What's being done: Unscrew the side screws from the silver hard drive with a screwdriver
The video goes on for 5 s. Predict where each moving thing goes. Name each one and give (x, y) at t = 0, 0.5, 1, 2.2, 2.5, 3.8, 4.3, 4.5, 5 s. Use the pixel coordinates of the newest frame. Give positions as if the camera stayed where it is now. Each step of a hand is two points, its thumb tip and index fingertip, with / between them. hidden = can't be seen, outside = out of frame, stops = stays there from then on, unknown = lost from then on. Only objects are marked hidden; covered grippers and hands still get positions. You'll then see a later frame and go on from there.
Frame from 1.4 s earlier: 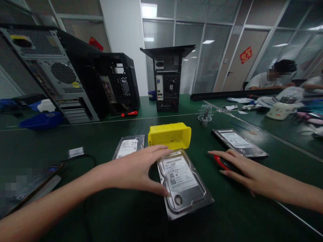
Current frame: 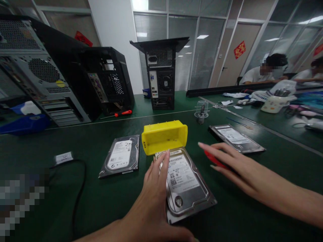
red and black screwdriver: (218, 161) (235, 116) (225, 118) stops
left hand: outside/(167, 155) (202, 228)/(175, 159) (187, 197)/(177, 158) (189, 200)/(177, 157) (189, 201)/(178, 158) (182, 200)/(178, 159) (184, 205)/(178, 159) stops
right hand: (220, 166)/(204, 145) (230, 92)/(235, 81) (224, 91)/(225, 87) (231, 95)/(230, 78) (251, 84)/(228, 83) (250, 85)/(230, 74) (258, 81)/(233, 87) (256, 81)/(239, 88) (242, 89)/(237, 86)

